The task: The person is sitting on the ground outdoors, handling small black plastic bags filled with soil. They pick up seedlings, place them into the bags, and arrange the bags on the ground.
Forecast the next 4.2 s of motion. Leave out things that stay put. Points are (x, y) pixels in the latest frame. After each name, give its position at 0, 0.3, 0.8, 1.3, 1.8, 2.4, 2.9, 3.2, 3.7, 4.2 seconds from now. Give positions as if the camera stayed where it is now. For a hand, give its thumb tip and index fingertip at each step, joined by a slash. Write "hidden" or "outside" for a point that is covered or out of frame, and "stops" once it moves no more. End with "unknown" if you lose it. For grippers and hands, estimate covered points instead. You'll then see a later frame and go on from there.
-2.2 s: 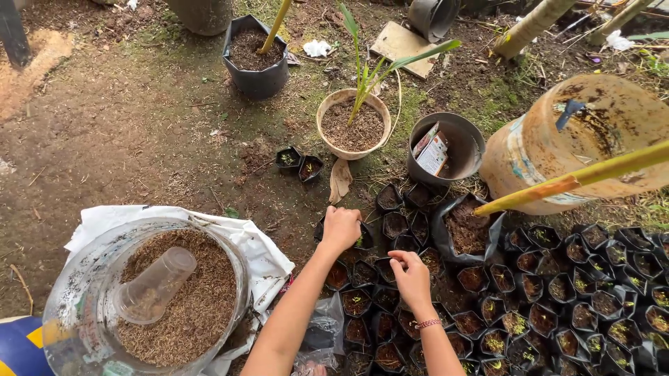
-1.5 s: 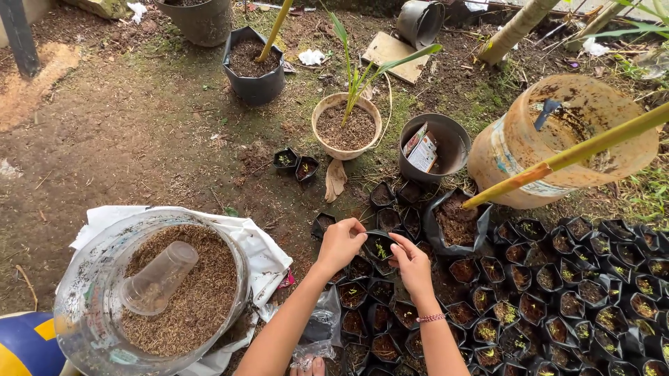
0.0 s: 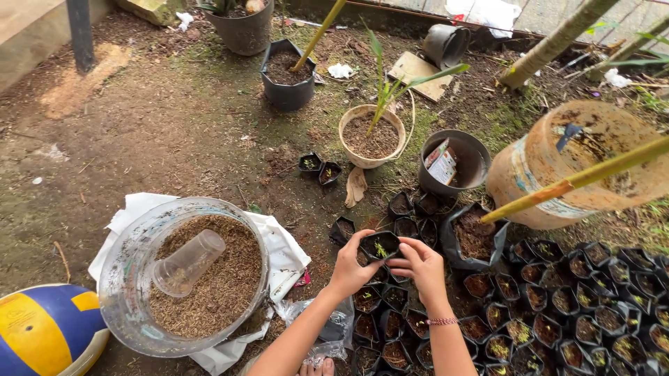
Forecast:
small black soil bag with leafy green seedling: (379, 248) (328, 209) (332, 188) (288, 182) (279, 165) (287, 167) stops
left hand: (381, 261)/(374, 231) (337, 218)/(320, 200) (334, 200)/(324, 183) (297, 188)/(279, 180) (287, 173)/(270, 164) (295, 178)/(266, 174) (341, 233)/(334, 213) (338, 257)/(344, 254) (351, 292)/(343, 292) (355, 291)/(350, 296)
right hand: (405, 247)/(399, 242) (409, 247)/(401, 247) (396, 248)/(388, 247) (391, 247)/(382, 246) (391, 247)/(384, 245) (399, 255)/(394, 252) (459, 289)/(451, 286) (471, 289)/(452, 303) (385, 311)/(385, 314) (375, 303)/(377, 310)

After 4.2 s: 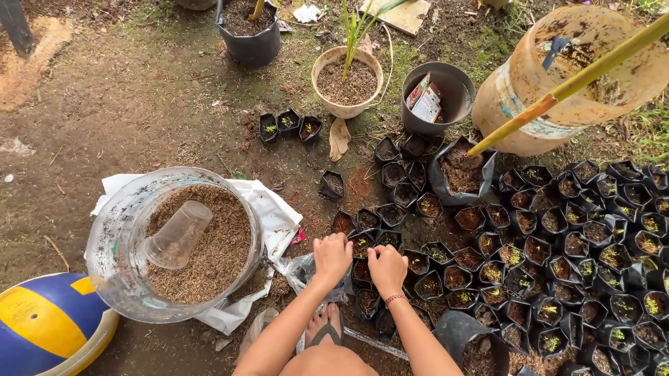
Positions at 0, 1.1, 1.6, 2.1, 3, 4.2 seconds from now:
small black soil bag with yellowish sprouts: (361, 247) (362, 225) (362, 224) (358, 221) (282, 149) (283, 141)
left hand: (350, 241)/(345, 247) (377, 242)/(356, 203) (375, 244)/(358, 204) (373, 240)/(355, 201) (296, 156)/(274, 147) (267, 146)/(259, 144)
right hand: (370, 250)/(373, 256) (382, 231)/(381, 234) (377, 237)/(373, 224) (374, 235)/(371, 222) (394, 213)/(392, 197) (389, 214)/(387, 200)

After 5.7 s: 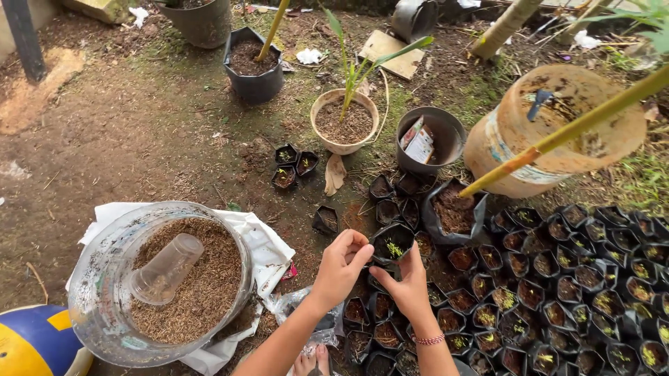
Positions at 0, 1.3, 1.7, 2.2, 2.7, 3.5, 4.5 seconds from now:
small black soil bag with leafy green seedling: (392, 248) (388, 269) (393, 281) (395, 281) (395, 281) (388, 274) (385, 278)
left hand: (369, 251)/(368, 250) (394, 301)/(390, 251) (393, 311)/(401, 258) (392, 311)/(403, 256) (389, 311)/(402, 260) (393, 303)/(394, 253) (388, 306)/(392, 255)
right hand: (372, 272)/(388, 239) (401, 296)/(397, 261) (402, 298)/(399, 271) (395, 304)/(392, 277) (386, 310)/(382, 285) (402, 324)/(386, 302) (400, 324)/(392, 303)

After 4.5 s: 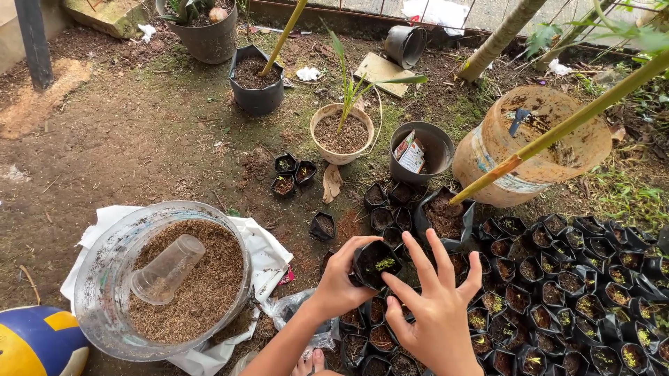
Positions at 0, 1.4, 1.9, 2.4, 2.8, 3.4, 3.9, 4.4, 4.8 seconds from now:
small black soil bag with leafy green seedling: (376, 264) (326, 225) (270, 183) (250, 171) (259, 170) (267, 171) stops
small black soil bag with tiny sprouts: hidden (374, 280) (374, 280) (374, 280) (374, 280) (374, 280) (374, 280) (376, 275) (383, 251)
left hand: (378, 290)/(382, 241) (344, 234)/(320, 213) (284, 183)/(257, 179) (261, 176)/(241, 168) (264, 179)/(248, 166) (299, 190)/(271, 182) (366, 268)/(364, 267) (366, 277)/(361, 269) (396, 279)/(373, 235)
right hand: (390, 302)/(383, 283) (387, 262)/(384, 253) (382, 258)/(379, 246) (377, 255)/(374, 244) (376, 256)/(373, 245) (405, 262)/(403, 259) (391, 277)/(393, 278) (388, 275)/(386, 281) (401, 259)/(398, 267)

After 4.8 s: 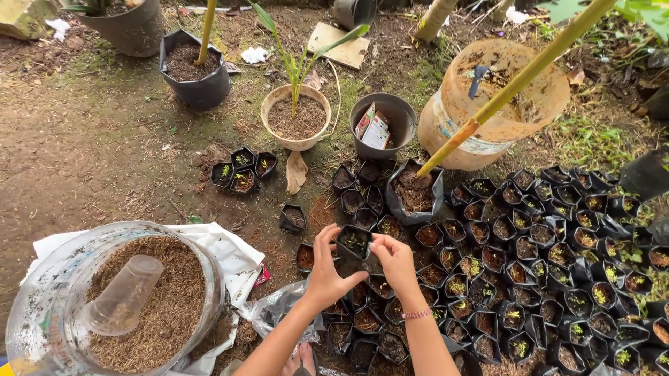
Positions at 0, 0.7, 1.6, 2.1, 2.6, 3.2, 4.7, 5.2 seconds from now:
small black soil bag with tiny sprouts: (353, 243) (348, 251) (341, 258) (341, 252) (340, 252) (343, 260) stops
left hand: (369, 270)/(341, 228) (364, 268)/(343, 221) (360, 275)/(337, 232) (351, 274)/(334, 229) (358, 271)/(335, 229) (362, 280)/(339, 233) (364, 272)/(334, 229) (358, 277)/(342, 233)
right hand: (373, 248)/(371, 257) (368, 261)/(359, 245) (367, 273)/(353, 254) (348, 294)/(334, 277) (334, 298)/(330, 279) (363, 275)/(347, 250) (369, 272)/(354, 265) (360, 272)/(350, 244)

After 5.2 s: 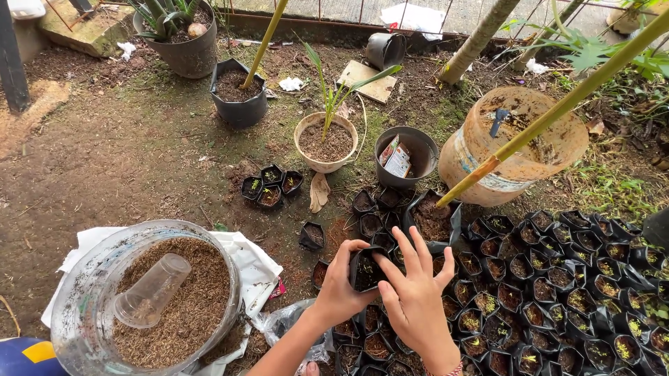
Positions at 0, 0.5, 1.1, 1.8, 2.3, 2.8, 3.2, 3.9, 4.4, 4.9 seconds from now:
small black soil bag with tiny sprouts: (367, 269) (367, 275) (366, 262) (363, 259) (362, 255) (363, 258) (362, 260) (369, 258) (367, 256) (356, 246)
left hand: (379, 290)/(366, 246) (374, 306)/(368, 249) (376, 280)/(361, 235) (377, 276)/(356, 240) (379, 274)/(358, 234) (382, 274)/(358, 232) (382, 280)/(357, 238) (382, 282)/(363, 235) (379, 282)/(366, 234) (374, 264)/(352, 225)
right hand: (382, 283)/(374, 256) (387, 281)/(371, 265) (393, 265)/(387, 243) (379, 273)/(383, 244) (382, 279)/(372, 269) (384, 278)/(378, 255) (378, 268)/(371, 248) (372, 267)/(362, 248) (360, 277)/(355, 263) (391, 256)/(383, 233)

